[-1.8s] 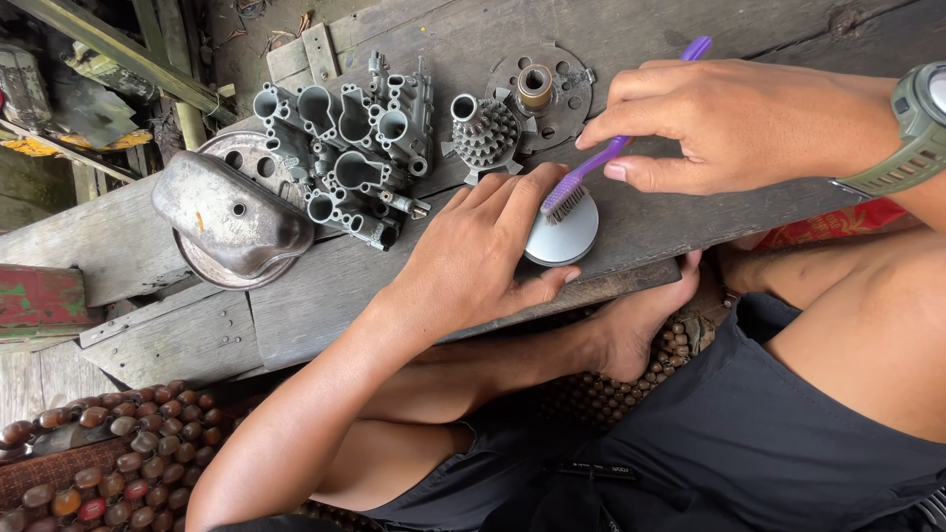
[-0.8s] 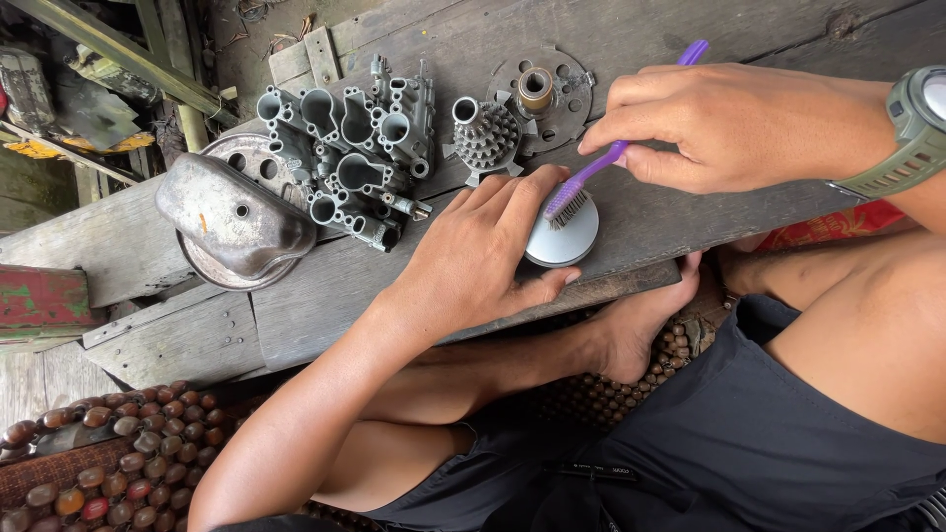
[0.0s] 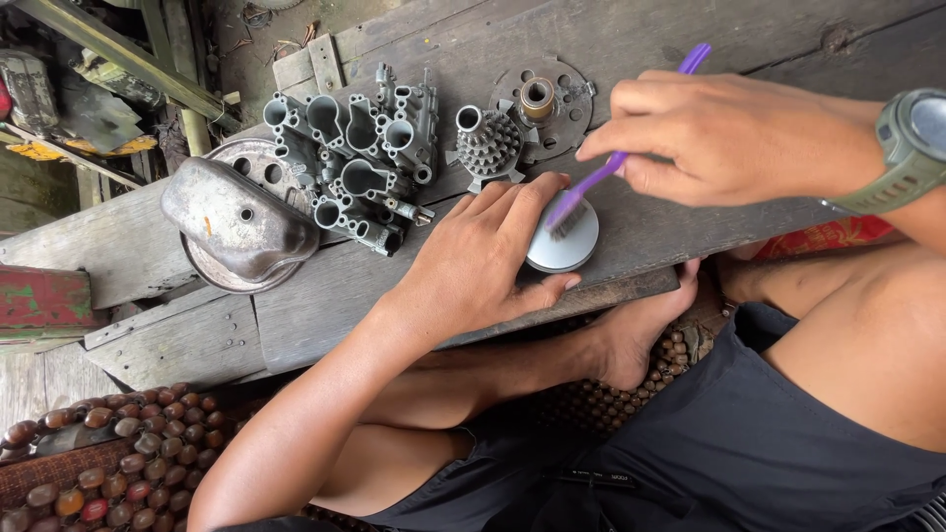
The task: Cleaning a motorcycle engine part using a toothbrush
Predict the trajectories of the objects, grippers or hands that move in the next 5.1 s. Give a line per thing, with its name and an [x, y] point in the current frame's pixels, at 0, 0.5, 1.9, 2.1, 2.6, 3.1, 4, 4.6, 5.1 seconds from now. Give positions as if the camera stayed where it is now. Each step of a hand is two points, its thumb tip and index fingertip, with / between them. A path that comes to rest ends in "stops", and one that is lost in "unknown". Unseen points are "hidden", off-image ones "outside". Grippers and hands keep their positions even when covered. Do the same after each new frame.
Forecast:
purple toothbrush: [625, 146] [612, 152] [627, 143] [623, 140] [626, 130] [629, 134] [646, 89] [652, 82] [635, 115]
left hand: [577, 277]/[559, 178] [585, 290]/[554, 176] [591, 284]/[565, 187] [590, 284]/[564, 189] [584, 281]/[552, 186] [577, 272]/[546, 180] [574, 264]/[535, 179] [576, 285]/[553, 158] [583, 289]/[555, 156]
right hand: [624, 172]/[583, 151] [610, 186]/[572, 160] [620, 188]/[587, 165] [615, 183]/[582, 157] [616, 177]/[582, 151] [619, 175]/[583, 145] [627, 133]/[601, 108] [632, 126]/[611, 107] [616, 159]/[594, 136]

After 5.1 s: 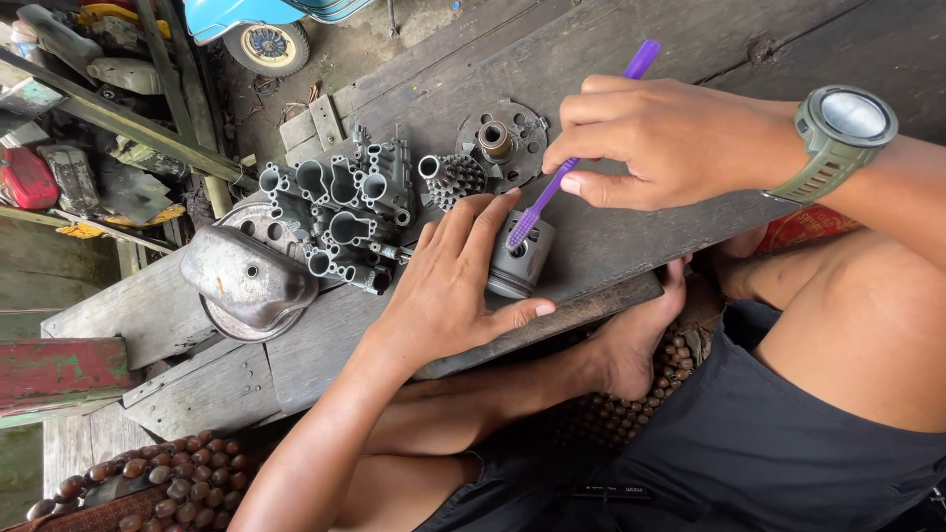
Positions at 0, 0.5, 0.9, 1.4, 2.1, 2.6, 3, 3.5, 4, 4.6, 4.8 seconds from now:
purple toothbrush: [582, 148] [577, 165] [578, 161] [573, 165] [575, 174] [573, 172] [573, 174] [573, 170] [577, 167] [574, 173] [579, 165]
left hand: [554, 310]/[515, 193] [550, 319]/[518, 214] [550, 320]/[530, 200] [544, 318]/[522, 207] [544, 313]/[514, 209] [544, 311]/[520, 204] stops
right hand: [572, 188]/[550, 169] [571, 204]/[547, 182] [575, 202]/[548, 180] [570, 205]/[545, 184] stops

